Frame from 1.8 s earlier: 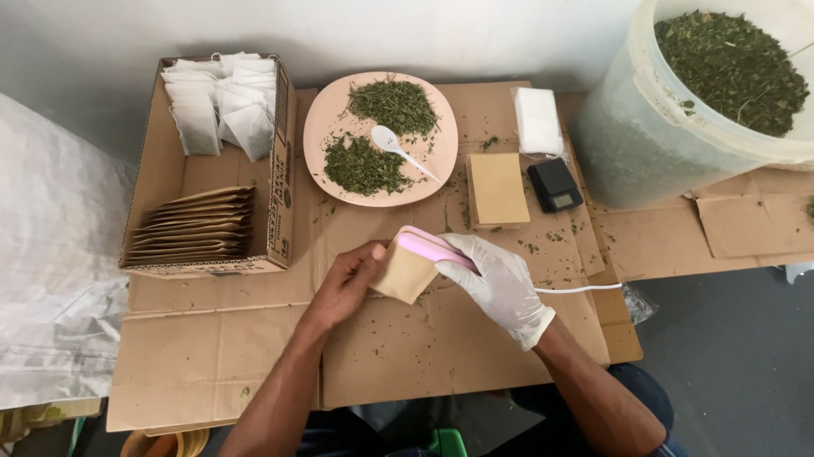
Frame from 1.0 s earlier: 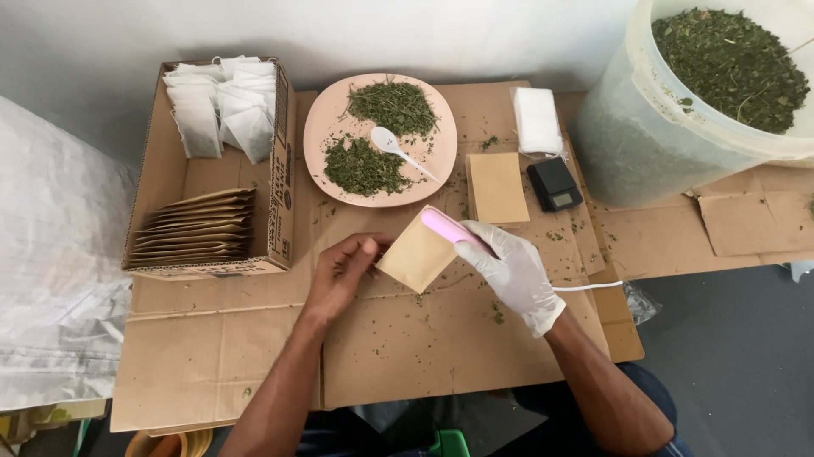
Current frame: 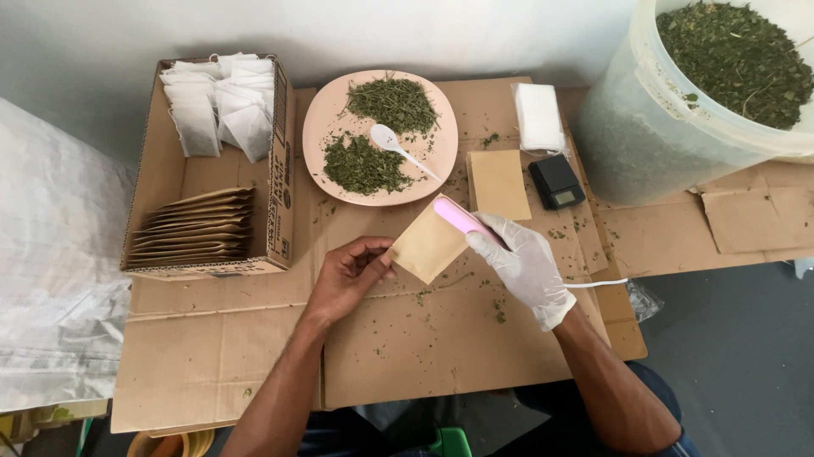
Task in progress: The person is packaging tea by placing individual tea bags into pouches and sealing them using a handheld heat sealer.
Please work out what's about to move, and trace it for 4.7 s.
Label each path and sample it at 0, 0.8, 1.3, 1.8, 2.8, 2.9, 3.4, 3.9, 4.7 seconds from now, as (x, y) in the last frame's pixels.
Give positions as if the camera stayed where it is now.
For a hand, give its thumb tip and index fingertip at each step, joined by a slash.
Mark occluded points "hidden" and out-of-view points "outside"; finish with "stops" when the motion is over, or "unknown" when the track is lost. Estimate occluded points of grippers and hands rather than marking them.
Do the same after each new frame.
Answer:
brown paper pouch: (431, 242) (432, 243) (432, 243) (432, 243) (427, 249) (426, 249) (422, 255) (420, 259) (417, 268)
pink handheld heat sealer: (471, 226) (471, 225) (471, 225) (471, 225) (467, 231) (468, 231) (462, 236) (458, 241) (454, 245)
left hand: (389, 259)/(395, 244) (390, 258)/(397, 251) (388, 257)/(396, 253) (389, 258)/(396, 252) (382, 246)/(395, 237) (383, 247)/(397, 239) (380, 241)/(398, 237) (387, 250)/(402, 243) (396, 256)/(405, 247)
right hand: (467, 235)/(472, 219) (469, 233)/(473, 220) (470, 236)/(474, 221) (469, 236)/(473, 223) (461, 239)/(467, 225) (463, 239)/(466, 225) (457, 246)/(463, 231) (454, 247)/(457, 234) (451, 250)/(453, 239)

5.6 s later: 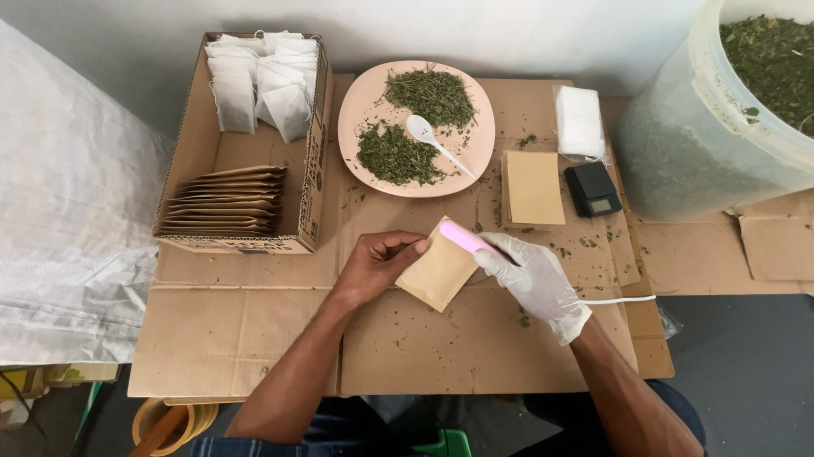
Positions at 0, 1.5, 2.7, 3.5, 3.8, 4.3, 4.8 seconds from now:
brown paper pouch: (439, 268) (437, 272) (438, 272) (435, 259) (405, 237) (404, 233) (411, 228)
pink handheld heat sealer: (480, 248) (476, 250) (476, 250) (509, 223) (506, 231) (475, 251) (465, 256)
left hand: (423, 250)/(431, 245) (423, 250)/(431, 249) (424, 250)/(432, 251) (414, 244)/(420, 243) (373, 220)/(380, 222) (370, 218)/(377, 218) (376, 218)/(383, 217)
right hand: (477, 254)/(476, 242) (475, 253)/(474, 246) (474, 253)/(472, 246) (501, 226)/(507, 215) (493, 246)/(507, 217) (467, 267)/(477, 225) (466, 246)/(468, 228)

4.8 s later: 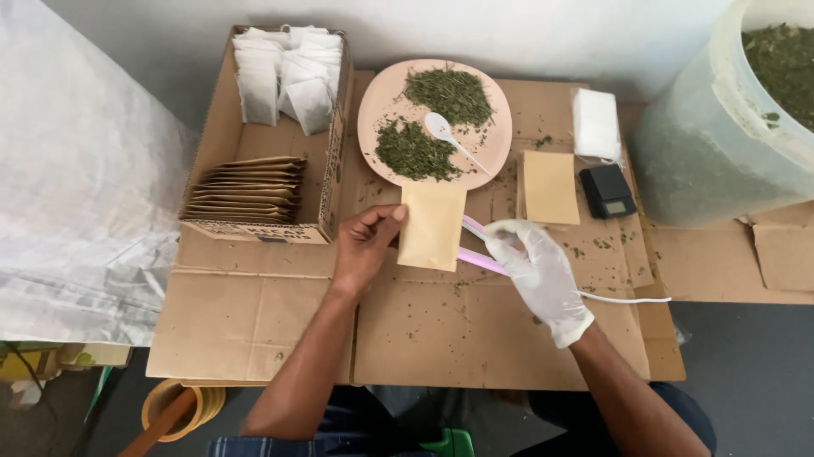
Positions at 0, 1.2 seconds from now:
left hand: (397, 214)/(403, 214) (428, 249)/(439, 234)
right hand: (486, 245)/(488, 227) (453, 254)/(456, 236)

